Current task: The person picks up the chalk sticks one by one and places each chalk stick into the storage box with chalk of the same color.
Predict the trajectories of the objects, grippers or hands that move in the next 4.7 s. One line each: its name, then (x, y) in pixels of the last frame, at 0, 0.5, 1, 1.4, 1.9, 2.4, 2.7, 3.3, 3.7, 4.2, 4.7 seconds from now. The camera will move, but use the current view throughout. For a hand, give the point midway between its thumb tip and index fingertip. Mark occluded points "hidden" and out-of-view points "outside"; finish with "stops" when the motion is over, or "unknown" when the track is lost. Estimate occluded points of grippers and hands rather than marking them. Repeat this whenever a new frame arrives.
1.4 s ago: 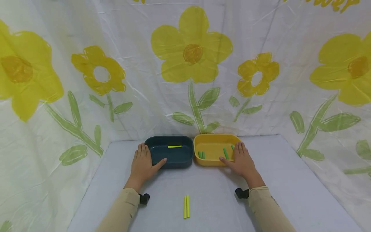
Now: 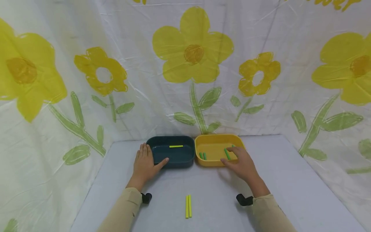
right hand: (222, 155) (208, 167) (197, 180) (193, 188) (188, 198) (187, 204) (187, 205) (187, 207) (186, 207) (186, 205) (183, 202)

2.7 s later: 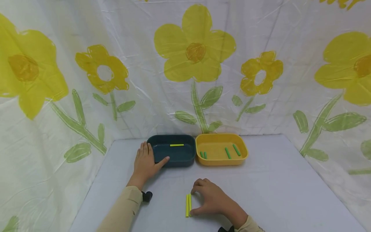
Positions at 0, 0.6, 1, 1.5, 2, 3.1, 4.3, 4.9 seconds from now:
yellow chalk stick: (190, 205) (190, 205) (190, 205) (189, 203) (186, 201) (187, 174) (190, 155) (190, 153)
right hand: (188, 204) (187, 206) (187, 206) (186, 204) (183, 201) (184, 176) (188, 156) (188, 156)

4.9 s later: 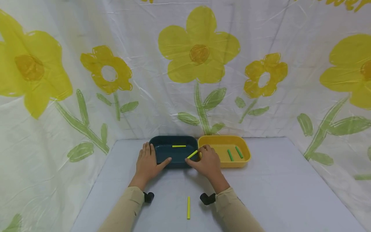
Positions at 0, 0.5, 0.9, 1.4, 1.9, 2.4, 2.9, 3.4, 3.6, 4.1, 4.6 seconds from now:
yellow chalk stick: (192, 155) (178, 152) stops
right hand: (190, 157) (190, 158) (190, 160) (187, 166) (185, 180) (183, 190) (183, 201) (183, 206) stops

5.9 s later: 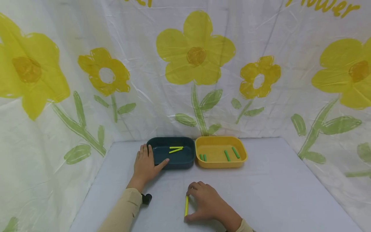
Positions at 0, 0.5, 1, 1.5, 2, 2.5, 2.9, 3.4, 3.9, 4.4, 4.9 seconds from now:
yellow chalk stick: (187, 207) (186, 199) (185, 195) (183, 192) (184, 183) (185, 169) (186, 162) (187, 158) (188, 157) (188, 155) (177, 151)
right hand: (182, 208) (182, 200) (182, 196) (180, 193) (180, 184) (182, 171) (184, 163) (185, 159) stops

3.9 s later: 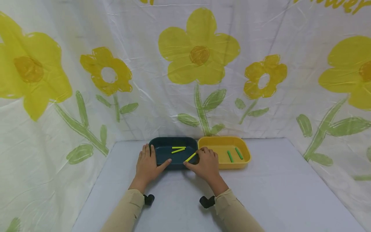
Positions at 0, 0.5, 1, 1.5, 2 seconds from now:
yellow chalk stick: (191, 157) (191, 156) (179, 152) stops
right hand: (188, 158) (188, 157) (189, 158) (195, 160) (202, 164)

